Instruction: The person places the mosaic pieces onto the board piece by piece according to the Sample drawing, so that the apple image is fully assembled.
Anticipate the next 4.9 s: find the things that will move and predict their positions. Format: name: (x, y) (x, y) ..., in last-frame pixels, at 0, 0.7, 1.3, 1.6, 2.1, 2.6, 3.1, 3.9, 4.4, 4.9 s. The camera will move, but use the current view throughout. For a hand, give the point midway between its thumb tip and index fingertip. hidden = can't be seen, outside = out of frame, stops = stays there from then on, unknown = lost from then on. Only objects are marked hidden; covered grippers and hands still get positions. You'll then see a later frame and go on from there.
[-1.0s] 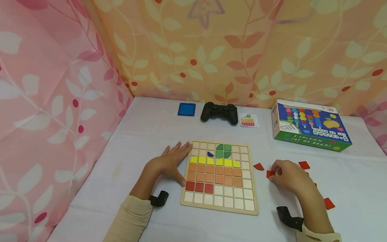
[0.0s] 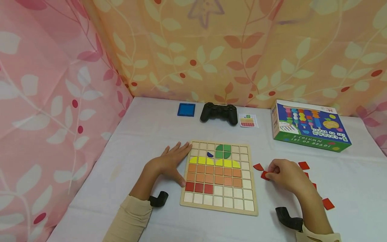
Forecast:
red square tile: (265, 175) (231, 184) (217, 189) stops
red square tile: (298, 173) (298, 173) (298, 173) (298, 173) (298, 171) (281, 170) (276, 171) (231, 183) (227, 190) (228, 192)
red square tile: (295, 176) (295, 176) (295, 176) (295, 176) (294, 172) (279, 173) (279, 176) (280, 175) stops
right hand: (267, 177) (233, 186) (218, 193) (237, 182) (294, 173) (278, 174) (275, 173) (231, 185) (228, 192) (276, 176)

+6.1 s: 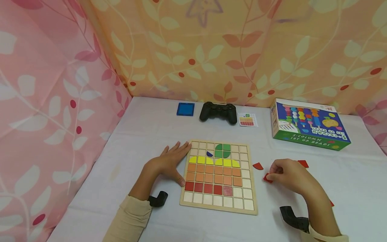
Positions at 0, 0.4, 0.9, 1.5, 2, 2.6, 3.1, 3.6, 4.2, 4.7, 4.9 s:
red square tile: (268, 177) (247, 183) (238, 192) stops
red quarter-circle tile: (258, 166) (258, 166) (258, 166) (257, 166) (260, 166) (235, 174) (197, 192) (188, 196) stops
right hand: (269, 179) (246, 185) (236, 191) (250, 170) (260, 171) (235, 177) (199, 197) (188, 199) (209, 196) (288, 169) (285, 176)

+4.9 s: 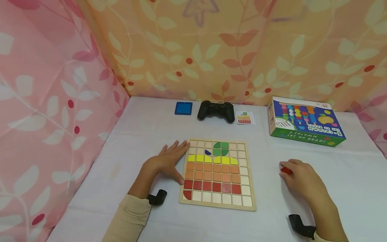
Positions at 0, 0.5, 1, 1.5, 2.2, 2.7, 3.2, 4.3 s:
red square tile: (286, 171) (275, 181) (259, 185) (227, 190) (195, 194) stops
red square tile: hidden hidden (261, 179) (265, 180) (265, 180) (265, 180) hidden (217, 191)
right hand: (282, 173) (270, 184) (255, 183) (224, 193) (194, 200) (198, 211) (252, 184) (219, 194)

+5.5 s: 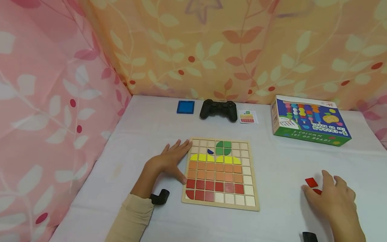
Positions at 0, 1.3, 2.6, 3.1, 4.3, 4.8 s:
red square tile: (311, 182) (253, 186) (219, 197) stops
red quarter-circle tile: (317, 192) hidden (272, 192) (272, 194) (252, 193) (238, 199)
right hand: (313, 183) (249, 187) (273, 201) (268, 198) (248, 197) (235, 204)

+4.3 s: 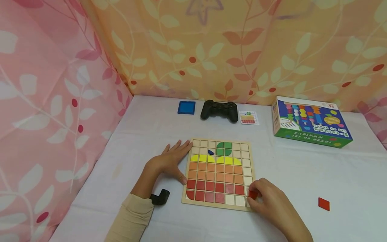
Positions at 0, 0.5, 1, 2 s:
red quarter-circle tile: (253, 194) (238, 200) (239, 200) hidden
red square tile: (324, 204) (324, 204) (294, 202) (236, 198)
right hand: (248, 198) (235, 204) unknown

